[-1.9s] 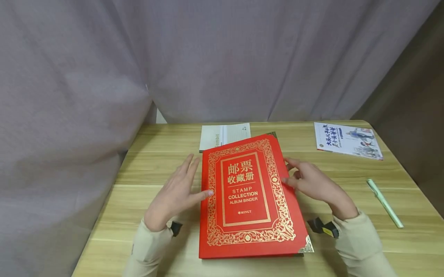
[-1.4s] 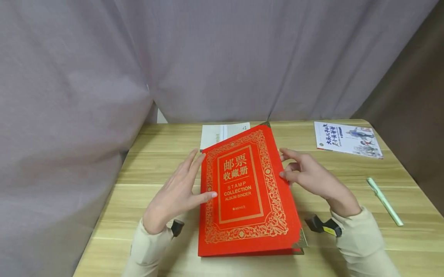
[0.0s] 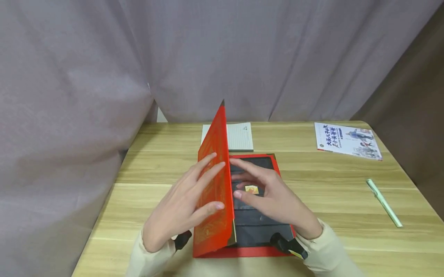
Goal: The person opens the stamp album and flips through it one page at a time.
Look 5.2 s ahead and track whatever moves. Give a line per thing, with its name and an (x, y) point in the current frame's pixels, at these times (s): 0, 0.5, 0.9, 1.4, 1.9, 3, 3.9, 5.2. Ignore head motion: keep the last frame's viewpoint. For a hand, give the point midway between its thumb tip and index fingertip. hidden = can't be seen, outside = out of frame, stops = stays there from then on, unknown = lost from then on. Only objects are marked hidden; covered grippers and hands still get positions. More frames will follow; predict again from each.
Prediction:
red stamp album binder: (237, 205) (239, 205) (240, 202) (237, 201) (234, 200) (217, 201) (209, 203) (207, 203)
left hand: (232, 182) (229, 196) (221, 200) (212, 201) (202, 207) (160, 216) (130, 208) (119, 215)
right hand: (238, 176) (234, 192) (254, 173) (278, 155) (278, 154) (272, 168) (272, 172) (271, 173)

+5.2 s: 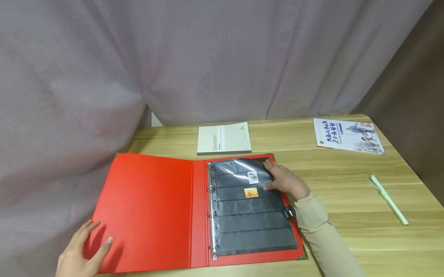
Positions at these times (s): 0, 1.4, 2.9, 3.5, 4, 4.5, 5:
left hand: (114, 227) (131, 235) (132, 218) (141, 202) (148, 192) (164, 181) (195, 171)
right hand: (270, 174) (272, 168) (279, 175) (272, 169) (258, 163) (249, 159) (232, 161)

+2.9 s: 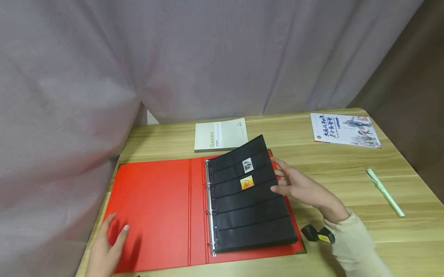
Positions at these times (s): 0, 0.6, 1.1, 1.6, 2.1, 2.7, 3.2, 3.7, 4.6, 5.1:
red stamp album binder: (205, 208) (203, 208) (203, 209) (201, 209) (200, 210) (202, 218) (203, 213) (203, 210) stops
left hand: (130, 218) (139, 203) (145, 192) (162, 180) (193, 170) (224, 174) (214, 179) (194, 186) (157, 205) (147, 210)
right hand: (278, 171) (271, 166) (256, 161) (248, 157) (231, 159) (209, 164) (216, 164) (242, 162) (260, 155) (264, 160)

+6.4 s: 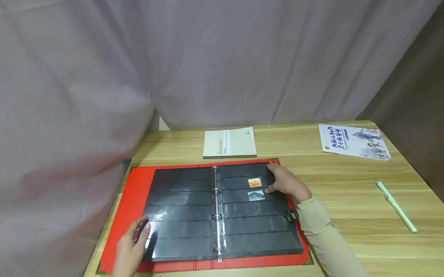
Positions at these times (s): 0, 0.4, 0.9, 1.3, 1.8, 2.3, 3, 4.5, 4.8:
left hand: (157, 219) (158, 218) (160, 219) (162, 218) (164, 216) (175, 210) (194, 204) (234, 178) (240, 174)
right hand: (273, 177) (272, 178) (273, 177) (273, 178) (275, 172) (275, 163) (281, 168) (253, 158) (243, 157)

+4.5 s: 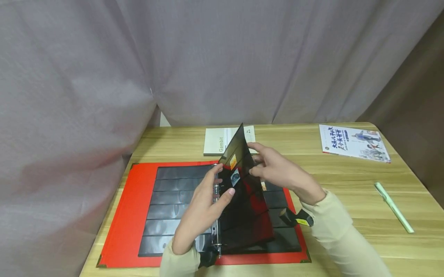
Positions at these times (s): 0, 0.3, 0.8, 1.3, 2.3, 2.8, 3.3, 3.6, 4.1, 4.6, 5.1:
left hand: (235, 175) (242, 171) (230, 169) (217, 170) (195, 174) (182, 178) (165, 187) (161, 196) (157, 200) (157, 202) (158, 205)
right hand: (255, 156) (244, 155) (223, 157) (216, 165) (259, 168) (265, 174) (268, 177) (270, 177) stops

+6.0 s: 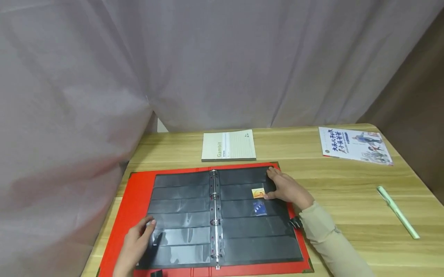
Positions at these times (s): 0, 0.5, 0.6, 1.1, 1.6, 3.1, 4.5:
left hand: (162, 217) (166, 218) (166, 218) (165, 218) (166, 218) (168, 218) (189, 194)
right hand: (272, 183) (272, 184) (272, 184) (271, 184) (270, 186) (285, 172) (266, 160)

